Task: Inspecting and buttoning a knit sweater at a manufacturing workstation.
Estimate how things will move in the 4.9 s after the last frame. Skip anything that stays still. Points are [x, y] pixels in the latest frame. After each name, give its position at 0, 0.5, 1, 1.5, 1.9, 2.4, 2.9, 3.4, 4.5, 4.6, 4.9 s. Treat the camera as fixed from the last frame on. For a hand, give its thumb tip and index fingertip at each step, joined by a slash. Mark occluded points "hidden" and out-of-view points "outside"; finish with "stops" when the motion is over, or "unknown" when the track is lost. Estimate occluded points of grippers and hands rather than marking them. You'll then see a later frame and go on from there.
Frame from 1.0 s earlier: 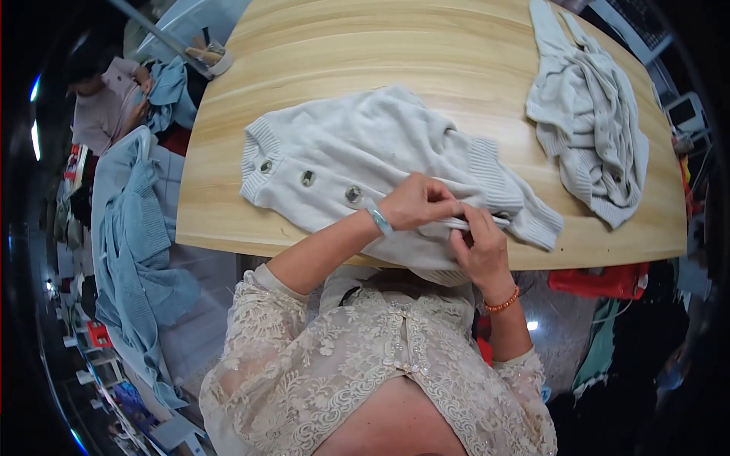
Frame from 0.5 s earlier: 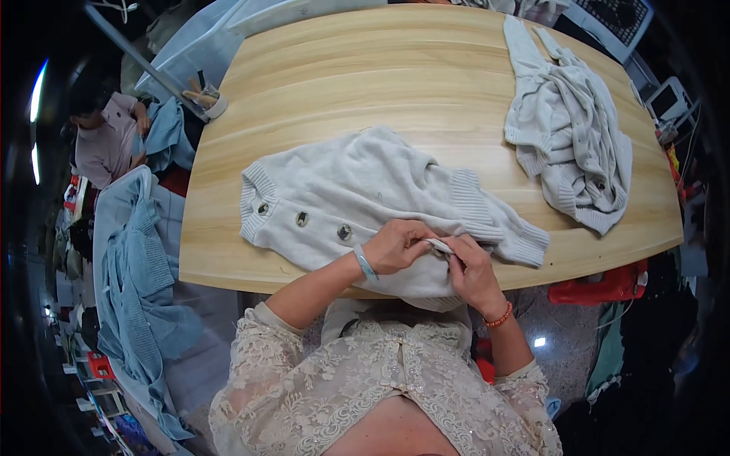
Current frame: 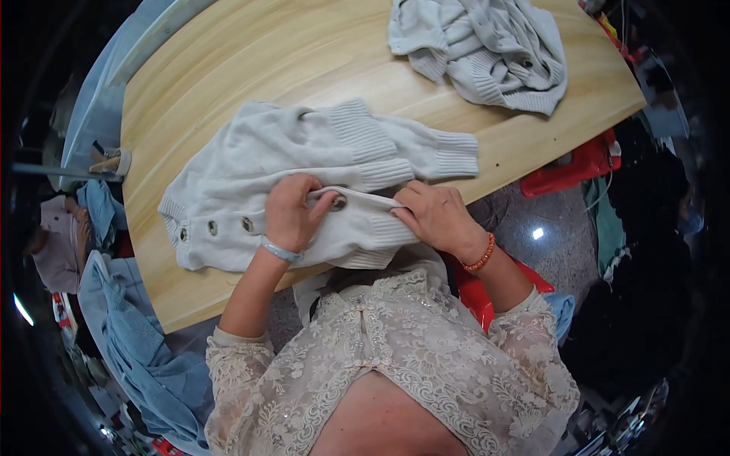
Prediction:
light gray buttoned knit sweater: [308, 177] [304, 173] [295, 169] [294, 161] [297, 159] [294, 161] [292, 164] [289, 168] [282, 170] [281, 170] [285, 176]
left hand: [330, 195]/[317, 189] [380, 164]/[384, 145] [377, 155]/[377, 147] [376, 142]/[368, 137] [382, 154]/[378, 150] [375, 184]/[375, 165] [372, 175]/[375, 169] [371, 185]/[373, 182] [369, 183]/[370, 187] [369, 184]/[372, 188] [381, 189]/[380, 195]
right hand: [399, 211]/[403, 202] [402, 206]/[401, 195] [395, 204]/[398, 191] [393, 191]/[396, 176] [396, 177]/[402, 150] [394, 183]/[392, 159] [406, 181]/[395, 165] [410, 188]/[396, 177] [392, 195]/[386, 184] [390, 199]/[385, 188] [387, 191]/[392, 198]

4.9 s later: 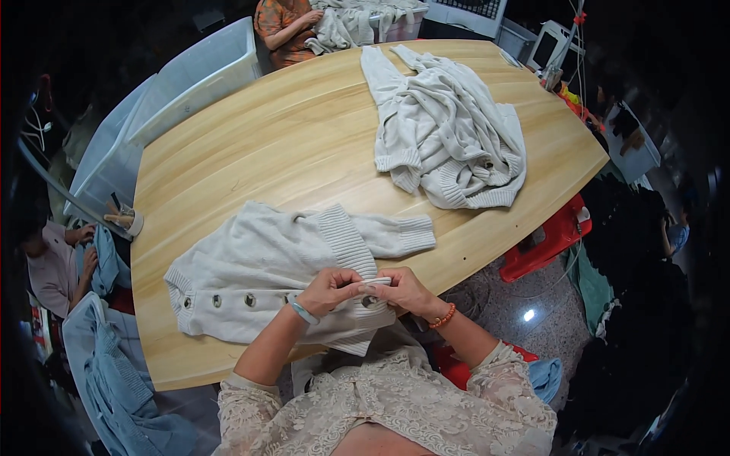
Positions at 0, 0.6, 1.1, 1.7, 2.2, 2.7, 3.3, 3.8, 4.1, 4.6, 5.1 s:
light gray buttoned knit sweater: [285, 271] [283, 272] [286, 277] [281, 284] [297, 314] [297, 306] [293, 306] [307, 300] [291, 283] [289, 277] [274, 258]
left hand: [364, 286]/[364, 292] [348, 306]/[341, 281] [275, 306]/[267, 283] [280, 353]/[262, 333] [313, 346]/[338, 343] [321, 341]/[336, 325] [338, 335]/[340, 315] [340, 328]/[357, 322] [331, 315]/[340, 304] [340, 317]/[350, 304] [307, 274]/[323, 267]
right hand: [369, 288]/[374, 293] [384, 274]/[385, 264] [331, 291]/[314, 240] [338, 273]/[331, 245] [346, 390]/[334, 379] [349, 300]/[337, 292] [346, 309]/[330, 299] [394, 256]/[385, 254] [414, 252]/[406, 244] stops

